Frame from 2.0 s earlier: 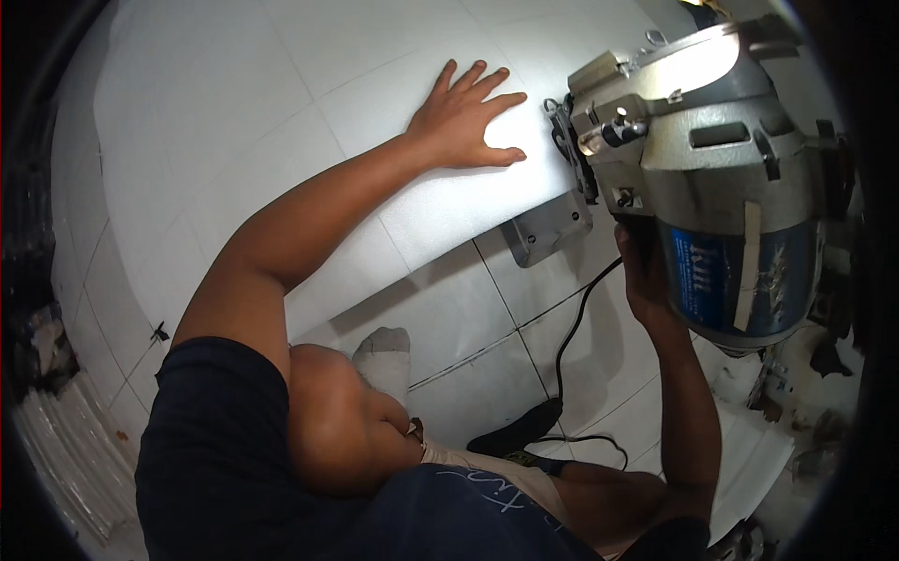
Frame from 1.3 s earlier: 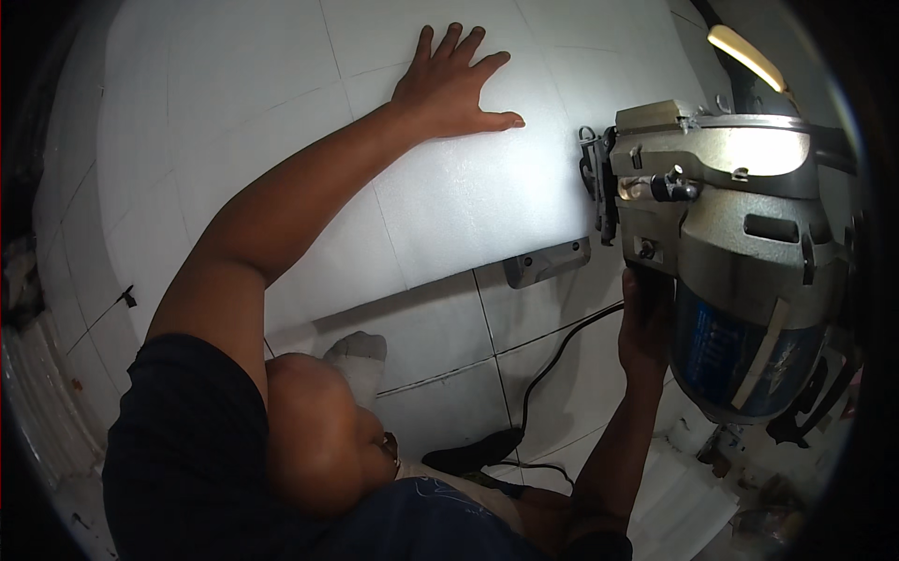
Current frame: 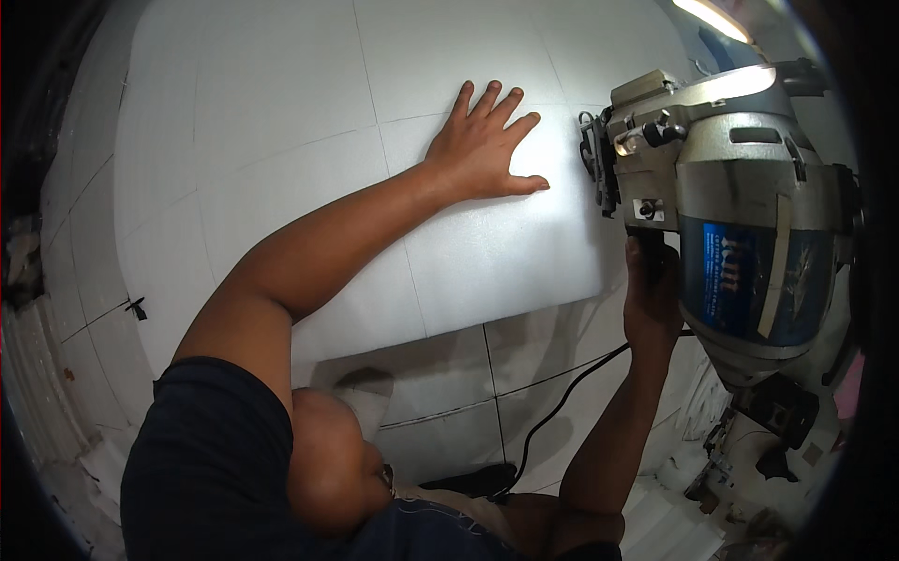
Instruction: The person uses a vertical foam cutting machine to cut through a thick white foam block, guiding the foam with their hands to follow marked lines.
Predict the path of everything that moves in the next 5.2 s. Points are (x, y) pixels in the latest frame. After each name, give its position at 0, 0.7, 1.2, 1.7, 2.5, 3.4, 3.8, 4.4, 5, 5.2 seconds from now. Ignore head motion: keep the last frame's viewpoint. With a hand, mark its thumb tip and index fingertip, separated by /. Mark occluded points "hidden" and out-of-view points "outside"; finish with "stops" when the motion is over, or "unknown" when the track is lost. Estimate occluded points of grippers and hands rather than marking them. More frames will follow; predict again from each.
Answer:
silver and blue vertical cutting machine: (719, 203) (722, 179) (712, 153) (704, 139) (690, 352) (704, 339) (712, 318) (685, 292) (687, 273) (687, 270)
right hand: (635, 242)/(647, 240) (634, 221)/(659, 226) (627, 207)/(651, 216) (619, 209)/(641, 212) (617, 399)/(634, 384) (661, 371)/(673, 369) (673, 347)/(685, 347) (672, 317)/(681, 317) (672, 302)/(675, 303) (670, 304)/(671, 306)

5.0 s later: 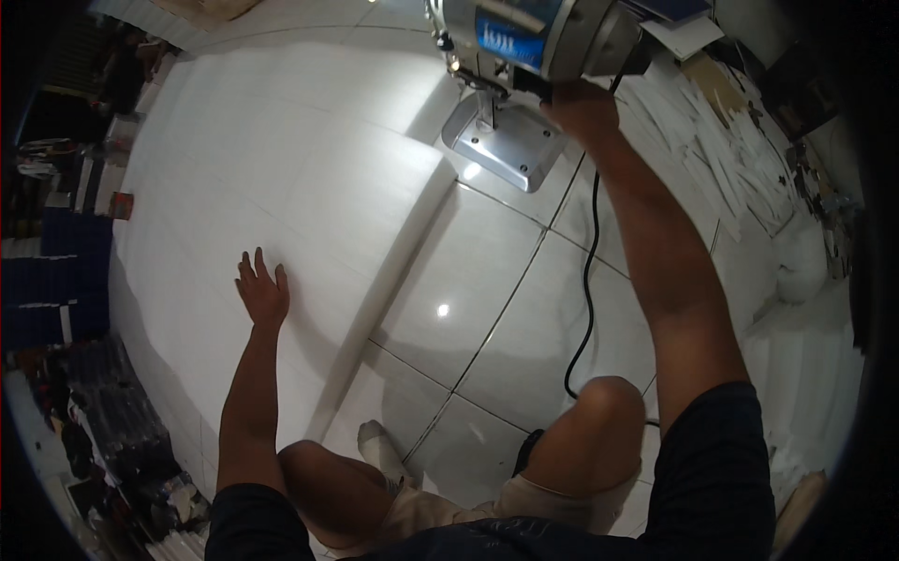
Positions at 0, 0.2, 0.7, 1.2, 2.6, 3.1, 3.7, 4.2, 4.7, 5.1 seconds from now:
silver and blue vertical cutting machine: (520, 53) (513, 52) (530, 51) (552, 48) (508, 21) (522, 8) (547, 6) outside outside outside
left hand: (277, 269)/(258, 250) (291, 280)/(278, 251) (344, 232)/(319, 206) (351, 247)/(321, 220) (334, 226)/(313, 207) (369, 92)/(351, 72) (413, 82)/(393, 54) stops
right hand: (543, 101)/(558, 92) (543, 106)/(555, 101) (553, 106)/(567, 98) (552, 117)/(551, 100) (524, 85)/(521, 60) (530, 72)/(532, 46) (530, 71)/(539, 57) (513, 63)/(519, 48) (504, 61)/(516, 44) (501, 58)/(519, 43)

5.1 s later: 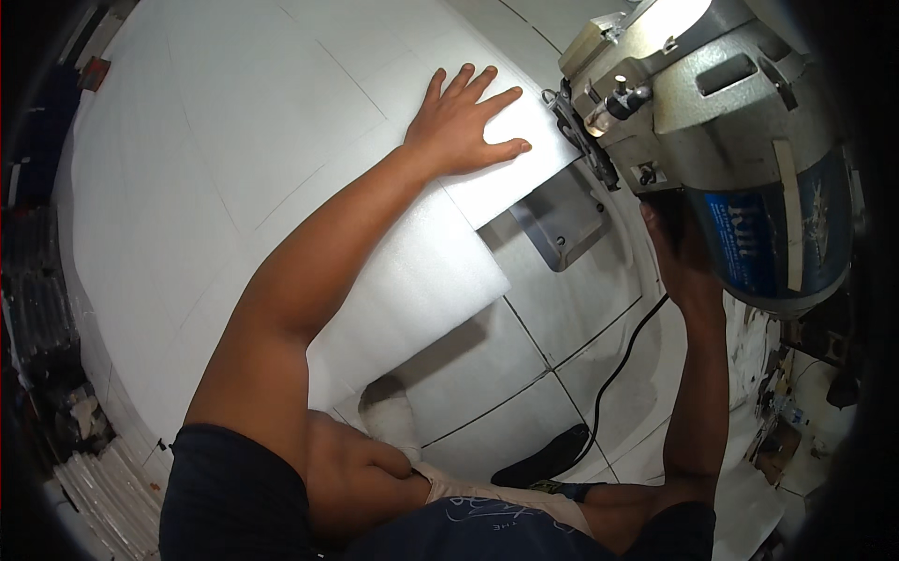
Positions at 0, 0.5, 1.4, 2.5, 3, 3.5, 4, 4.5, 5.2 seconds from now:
silver and blue vertical cutting machine: (716, 154) (695, 120) (656, 74) (607, 20) outside outside (651, 67) (707, 201) (707, 290)
right hand: (645, 212)/(663, 196) (633, 189)/(649, 175) (603, 147)/(626, 131) (559, 99)/(597, 87) (536, 71)/(576, 72) (524, 59)/(562, 58) (599, 170)/(618, 137) (662, 265)/(680, 250) (632, 334)/(653, 312)

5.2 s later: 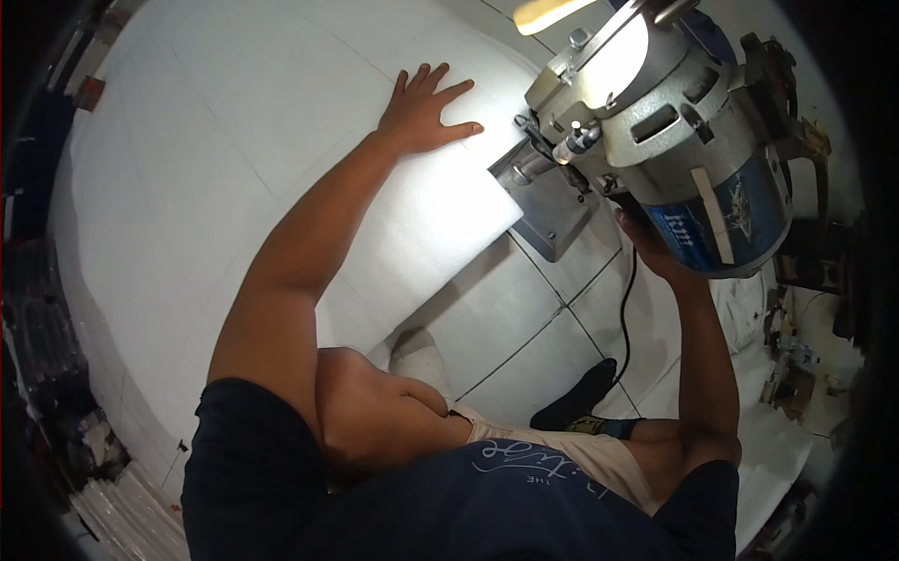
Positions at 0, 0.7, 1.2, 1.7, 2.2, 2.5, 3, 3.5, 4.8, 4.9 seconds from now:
silver and blue vertical cutting machine: (660, 161) (658, 143) (635, 117) (612, 93) (607, 81) (587, 71) (560, 62) (540, 48) outside outside
right hand: (622, 222)/(629, 196) (600, 197)/(606, 180) (581, 174)/(596, 158) (562, 157)/(582, 143) (561, 142)/(573, 138) (544, 130)/(557, 127) (525, 119)/(548, 122) (507, 105)/(537, 110) (464, 69)/(502, 69) (463, 71)/(501, 71)

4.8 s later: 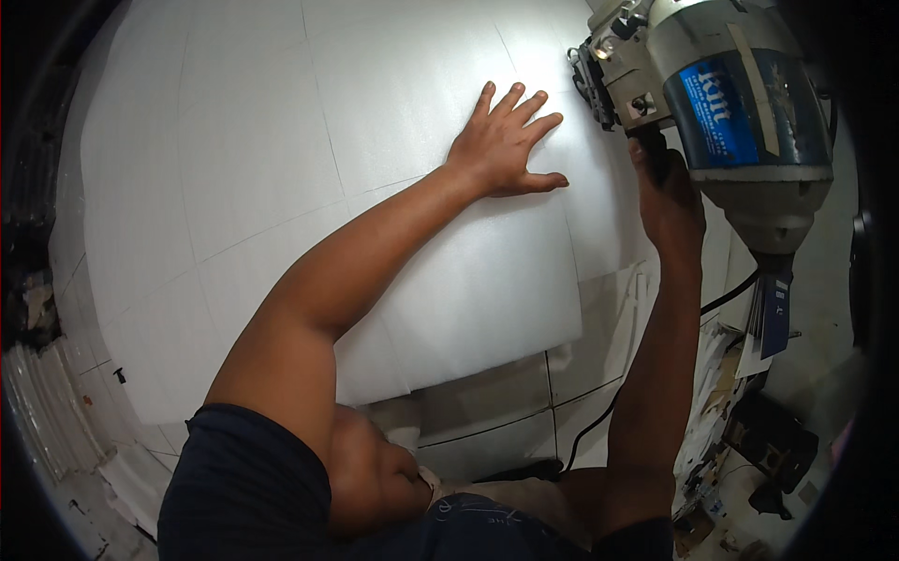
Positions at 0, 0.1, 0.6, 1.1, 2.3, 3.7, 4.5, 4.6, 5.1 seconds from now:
silver and blue vertical cutting machine: (709, 95) (708, 90) (724, 178) (709, 351) (700, 353) (706, 354) (704, 344) stops
left hand: (563, 186)/(553, 117) (560, 181)/(552, 115) (547, 151)/(547, 110) (542, 140)/(546, 102) (542, 262)/(566, 189) (545, 263)/(566, 188) (547, 277)/(570, 204) (548, 278)/(572, 205) (539, 225)/(544, 150)
right hand: (633, 146)/(658, 162) (630, 148)/(656, 164) (639, 265)/(643, 245) (639, 385)/(664, 364) (613, 386)/(636, 358) (620, 375)/(637, 356) (625, 363)/(631, 354) (626, 362)/(634, 351) (620, 358)/(630, 338)

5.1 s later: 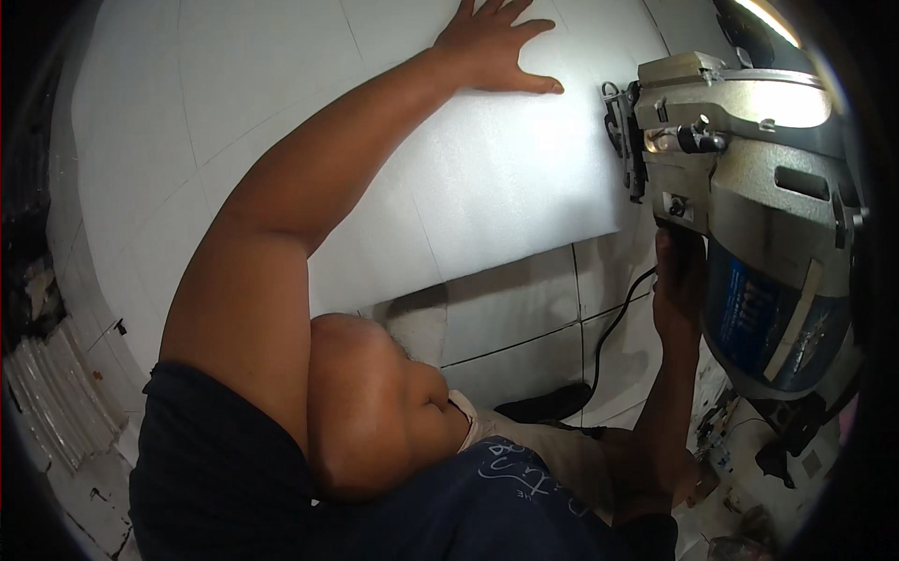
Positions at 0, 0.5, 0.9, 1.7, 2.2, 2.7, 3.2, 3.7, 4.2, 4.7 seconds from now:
silver and blue vertical cutting machine: (749, 217) (751, 204) (752, 166) (739, 118) (727, 92) (724, 61) (709, 29) outside (704, 42) (726, 266)
right hand: (665, 237)/(669, 220) (667, 221)/(669, 219) (670, 193)/(667, 196) (661, 143)/(669, 165) (648, 118)/(664, 141) (640, 90)/(667, 114) (630, 61)/(652, 89) (618, 37)/(640, 65) (626, 135)/(642, 111) (638, 306)/(662, 283)

